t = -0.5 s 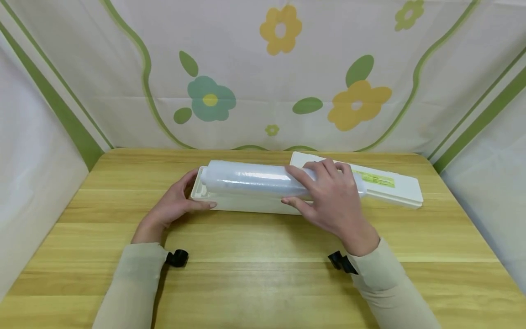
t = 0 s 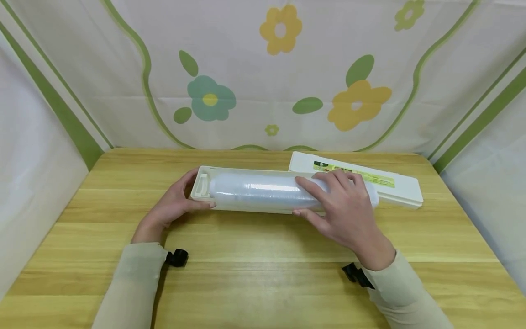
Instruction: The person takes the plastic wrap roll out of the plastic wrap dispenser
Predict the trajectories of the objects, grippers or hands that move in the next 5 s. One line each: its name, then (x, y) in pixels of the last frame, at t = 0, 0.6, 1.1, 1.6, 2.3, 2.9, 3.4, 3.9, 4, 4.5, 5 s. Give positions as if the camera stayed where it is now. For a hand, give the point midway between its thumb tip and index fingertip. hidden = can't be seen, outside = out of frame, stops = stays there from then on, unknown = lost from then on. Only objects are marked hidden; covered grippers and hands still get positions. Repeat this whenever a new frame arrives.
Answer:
plastic wrap roll: (293, 189) (306, 208) (320, 219) (328, 221) stops
right hand: (295, 196) (308, 212) (319, 223) (326, 224) (328, 229) (334, 229) (330, 229) stops

